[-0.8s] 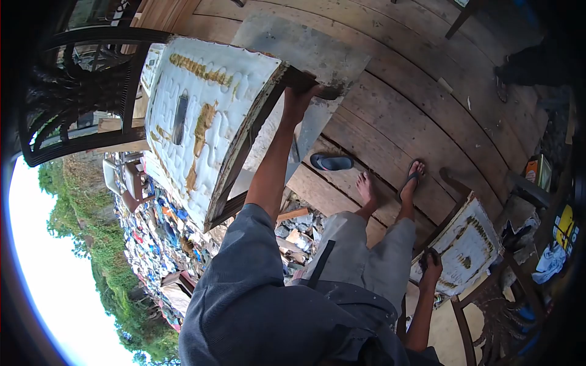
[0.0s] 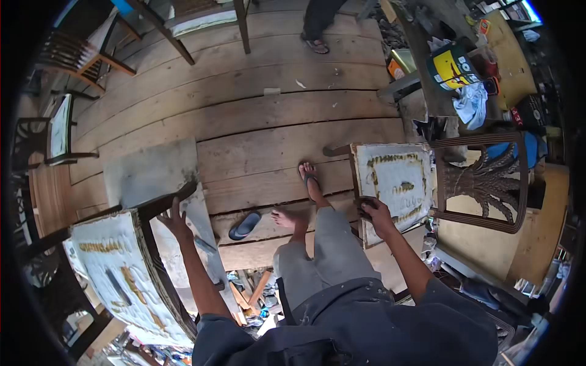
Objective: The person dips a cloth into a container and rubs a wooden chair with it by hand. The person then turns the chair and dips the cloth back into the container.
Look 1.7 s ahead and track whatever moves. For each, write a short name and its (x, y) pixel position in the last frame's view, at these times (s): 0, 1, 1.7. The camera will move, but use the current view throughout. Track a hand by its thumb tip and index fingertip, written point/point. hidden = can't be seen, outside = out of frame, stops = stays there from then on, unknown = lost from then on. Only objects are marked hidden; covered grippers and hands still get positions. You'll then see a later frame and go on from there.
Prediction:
small dark stained cloth: (365, 206) (465, 62) (484, 68)
left hand: (181, 204)/(163, 201) (267, 212)/(252, 209) (267, 223)/(254, 221)
right hand: (363, 205)/(361, 198) (467, 69)/(466, 70) (485, 68)/(480, 63)

